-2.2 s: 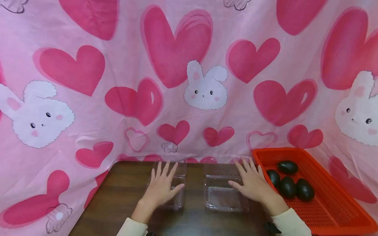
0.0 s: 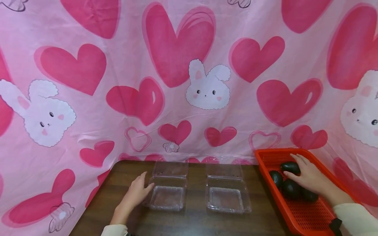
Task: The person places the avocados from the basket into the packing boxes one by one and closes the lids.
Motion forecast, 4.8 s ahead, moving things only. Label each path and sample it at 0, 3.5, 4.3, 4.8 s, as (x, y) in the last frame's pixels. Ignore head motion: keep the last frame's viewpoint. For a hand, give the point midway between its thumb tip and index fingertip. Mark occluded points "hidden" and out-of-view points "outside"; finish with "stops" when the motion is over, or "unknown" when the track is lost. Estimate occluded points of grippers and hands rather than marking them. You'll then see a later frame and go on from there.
dark green avocado: (309, 195) (306, 192) (307, 187) (307, 184)
clear plastic clamshell box: (168, 187) (186, 188) stops
left hand: (148, 180) (168, 189) stops
right hand: (290, 165) (303, 190) unknown

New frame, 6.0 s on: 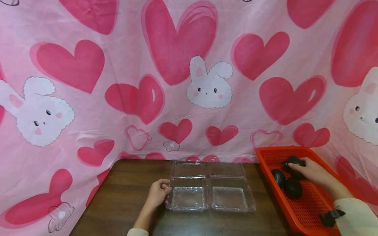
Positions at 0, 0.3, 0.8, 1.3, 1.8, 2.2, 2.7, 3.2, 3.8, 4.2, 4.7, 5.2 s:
dark green avocado: (297, 167) (289, 164) (278, 163) (265, 165) (250, 167) (238, 171) (222, 176) (204, 181) (192, 185) (186, 189) (184, 192) (183, 193)
right hand: (297, 165) (291, 162) (278, 160) (265, 161) (249, 164) (236, 168) (220, 174) (202, 180) (190, 184) (185, 187) (182, 191) (181, 192)

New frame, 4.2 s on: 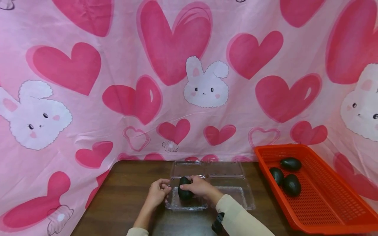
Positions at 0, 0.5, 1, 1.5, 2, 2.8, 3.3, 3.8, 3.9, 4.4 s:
dark green avocado: (185, 188) (184, 191) (182, 193) (180, 193) stops
right hand: (183, 186) (181, 190) (180, 192) (181, 191) (186, 186) (204, 175) (224, 164) (245, 159) (249, 159) (266, 160)

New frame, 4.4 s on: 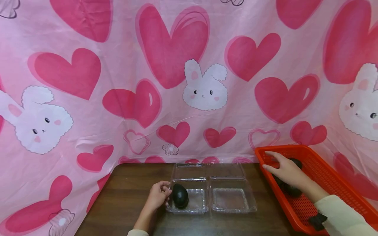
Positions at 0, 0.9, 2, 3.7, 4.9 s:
dark green avocado: (292, 190) (292, 190) (291, 186) hidden (282, 168)
right hand: (266, 161) (287, 170) (288, 183) unknown

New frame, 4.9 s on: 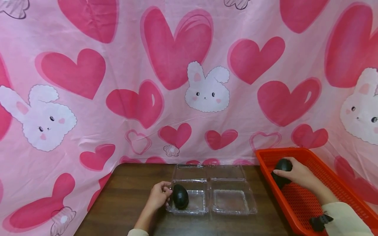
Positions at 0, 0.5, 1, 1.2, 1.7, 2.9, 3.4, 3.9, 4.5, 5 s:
dark green avocado: (283, 169) (267, 170) (243, 171) (234, 173) (215, 180) (195, 190) (194, 192) (193, 193) (194, 195) (195, 196)
right hand: (283, 166) (264, 167) (239, 168) (230, 170) (211, 177) (191, 189) (189, 193) (189, 195) (190, 192) (198, 176)

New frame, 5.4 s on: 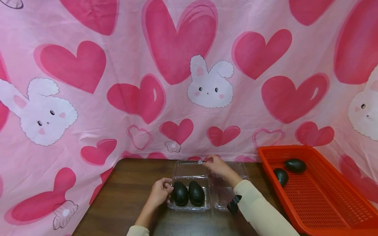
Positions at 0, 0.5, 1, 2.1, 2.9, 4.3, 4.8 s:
right hand: (204, 164) (205, 162) (204, 159) (206, 165) (206, 160) (204, 167) (205, 183)

